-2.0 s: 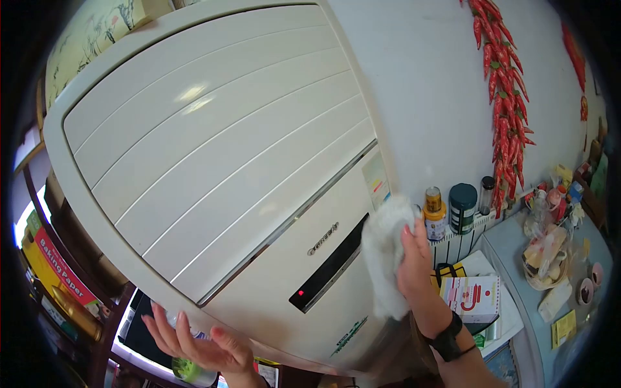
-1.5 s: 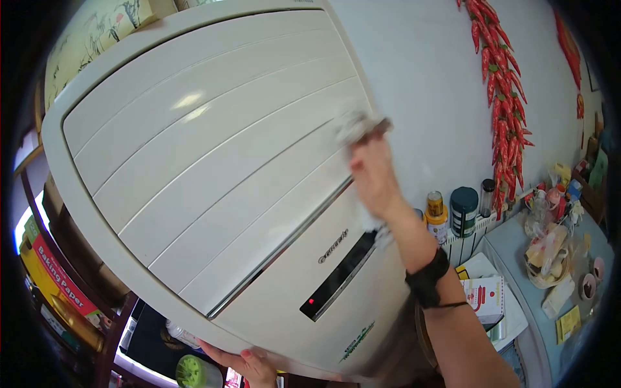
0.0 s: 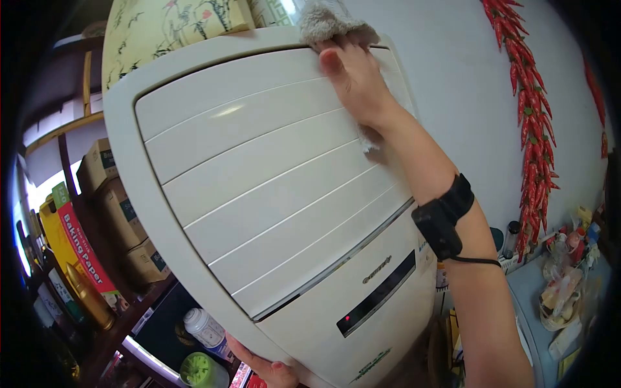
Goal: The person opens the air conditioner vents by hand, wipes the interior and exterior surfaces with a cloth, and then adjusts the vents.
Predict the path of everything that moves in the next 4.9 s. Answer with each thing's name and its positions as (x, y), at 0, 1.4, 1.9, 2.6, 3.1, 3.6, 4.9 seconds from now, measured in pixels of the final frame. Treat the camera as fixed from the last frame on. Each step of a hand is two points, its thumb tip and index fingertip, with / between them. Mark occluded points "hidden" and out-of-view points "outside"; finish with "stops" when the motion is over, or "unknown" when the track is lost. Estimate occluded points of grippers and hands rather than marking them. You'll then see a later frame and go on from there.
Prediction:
white cleaning cloth: (335, 29) (263, 162) (355, 134) (274, 103) (336, 57) (340, 105) (261, 291)
left hand: (275, 364)/(225, 339) (279, 368)/(231, 336) (282, 367)/(231, 338) (280, 368)/(227, 337) (278, 367)/(224, 337) (278, 369)/(229, 334) (100, 259)/(108, 87)
right hand: (314, 59)/(314, 51) (219, 265)/(232, 184) (325, 180)/(341, 147) (195, 186)/(212, 122) (312, 92)/(319, 74) (282, 145)/(299, 109) (270, 364)/(266, 317)

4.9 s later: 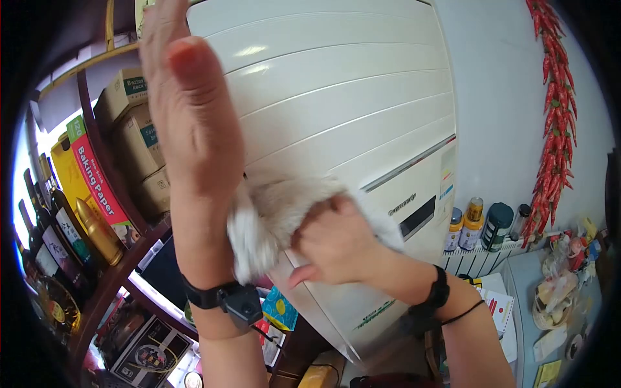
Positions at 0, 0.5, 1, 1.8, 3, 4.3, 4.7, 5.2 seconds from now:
white cleaning cloth: (289, 209) (289, 205) (403, 176) (370, 207) (395, 187) (267, 50) (321, 181) (379, 12)
left hand: (169, 67)/outside (101, 145)/(163, 5) (157, 120)/outside (379, 193)/(324, 54) (310, 183)/(322, 159) (219, 126)/(204, 58) (301, 236)/(286, 184) (369, 39)/outside
right hand: (289, 289)/(289, 238) (262, 284)/(253, 234) (400, 187)/(409, 177) (366, 186)/(360, 151) (429, 173)/(434, 143) (228, 100)/(233, 41) (320, 222)/(321, 169) (385, 27)/outside

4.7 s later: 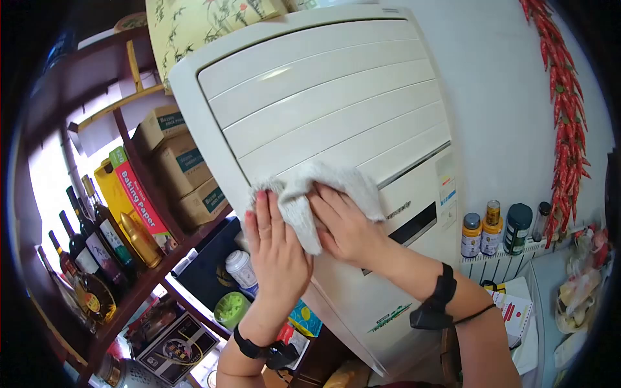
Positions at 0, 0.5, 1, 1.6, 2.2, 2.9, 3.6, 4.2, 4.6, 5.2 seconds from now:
white cleaning cloth: (312, 194) (346, 47) (369, 17) (229, 28) (273, 3) (382, 4) (445, 93) (456, 205) (436, 224) (438, 242)
left hand: (300, 238)/(286, 198) (341, 73)/(330, 30) (369, 39)/(353, 14) (222, 75)/(200, 47) (271, 37)/(259, 16) (380, 21)/outside (443, 111)/(441, 83) (453, 226)/(455, 202) (436, 255)/(437, 232) (429, 276)/(434, 252)
right hand: (314, 226)/(309, 185) (354, 59)/(355, 28) (377, 25)/(375, 11) (200, 57)/(212, 32) (251, 10)/(260, 12) (383, 5)/outside (453, 99)/(448, 90) (458, 215)/(460, 200) (436, 240)/(444, 219) (436, 250)/(445, 234)

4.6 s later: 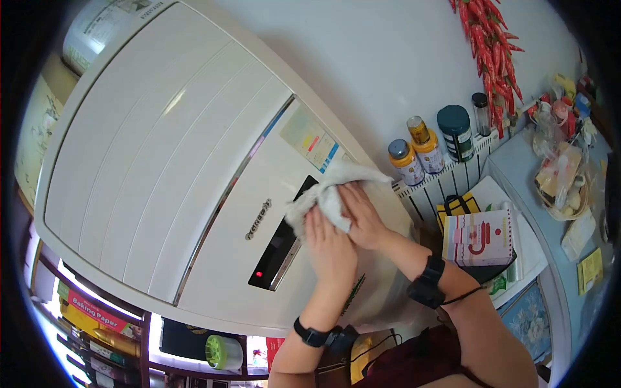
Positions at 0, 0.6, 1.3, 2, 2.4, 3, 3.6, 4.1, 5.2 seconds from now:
white cleaning cloth: (330, 196) (350, 209) (264, 269) (251, 236) (257, 307) (321, 197) (250, 304) (275, 158) (295, 297)
left hand: (347, 231)/(335, 205) (357, 250)/(349, 222) (305, 302)/(291, 292) (288, 284)/(262, 263) (305, 326)/(289, 316) (330, 240)/(317, 213) (290, 321)/(272, 309) (299, 201)/(279, 176) (313, 319)/(299, 306)
right hand: (337, 214)/(338, 184) (350, 219)/(356, 194) (267, 306)/(251, 290) (250, 265)/(238, 239) (256, 335)/(238, 326) (319, 207)/(323, 178) (250, 333)/(230, 321) (282, 167)/(279, 130) (303, 316)/(293, 302)

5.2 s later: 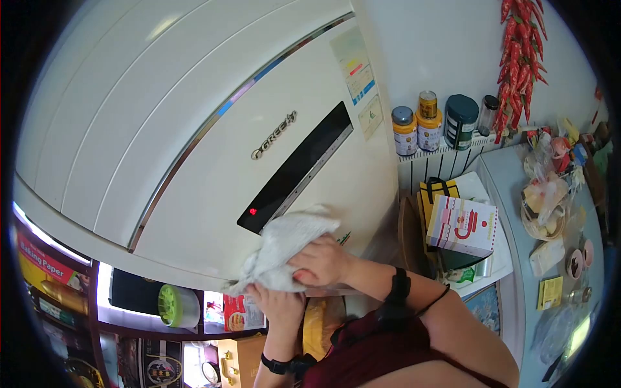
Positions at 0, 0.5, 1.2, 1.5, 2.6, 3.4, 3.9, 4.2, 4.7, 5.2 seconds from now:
white cleaning cloth: (281, 248) (321, 213) (319, 211) (319, 215) (314, 215) (293, 228) (337, 168) (340, 163) (279, 246) (292, 196)
left hand: (296, 277)/(282, 260) (327, 244)/(314, 226) (330, 245)/(314, 225) (328, 242)/(315, 224) (325, 254)/(310, 232) (306, 263)/(287, 241) (348, 212)/(338, 185) (351, 210)/(344, 176) (298, 271)/(277, 253) (304, 241)/(279, 215)
right hand: (293, 273)/(282, 254) (339, 177)/(361, 142) (330, 178)/(344, 136) (332, 179)/(349, 137) (318, 231)/(329, 190) (300, 273)/(280, 234) (353, 182)/(349, 141) (351, 173)/(357, 134) (281, 289)/(260, 256) (296, 237)/(285, 183)

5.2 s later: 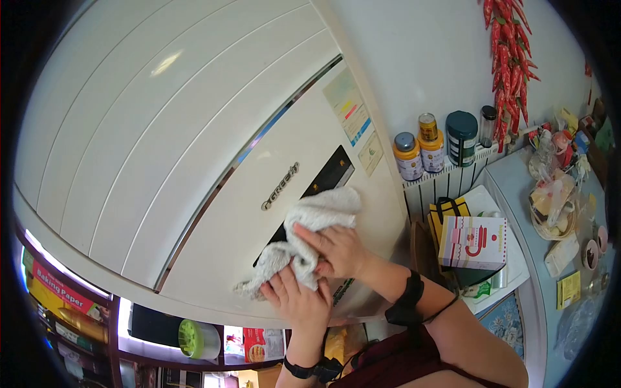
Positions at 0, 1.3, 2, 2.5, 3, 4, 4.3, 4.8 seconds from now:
white cleaning cloth: (303, 237) (297, 282) (329, 231) (329, 233) (296, 290) (292, 296) stops
left hand: (317, 276)/(292, 254) (321, 307)/(304, 290) (346, 273)/(326, 250) (351, 276)/(335, 253) (318, 311)/(300, 295) (315, 318)/(310, 318) (317, 317)/(308, 317) (318, 318)/(302, 305)
right hand: (307, 274)/(294, 226) (300, 320)/(279, 299) (342, 237)/(339, 202) (334, 251)/(337, 211) (296, 327)/(276, 302) (293, 331)/(276, 308) (295, 332)/(280, 307) (297, 336)/(282, 311)

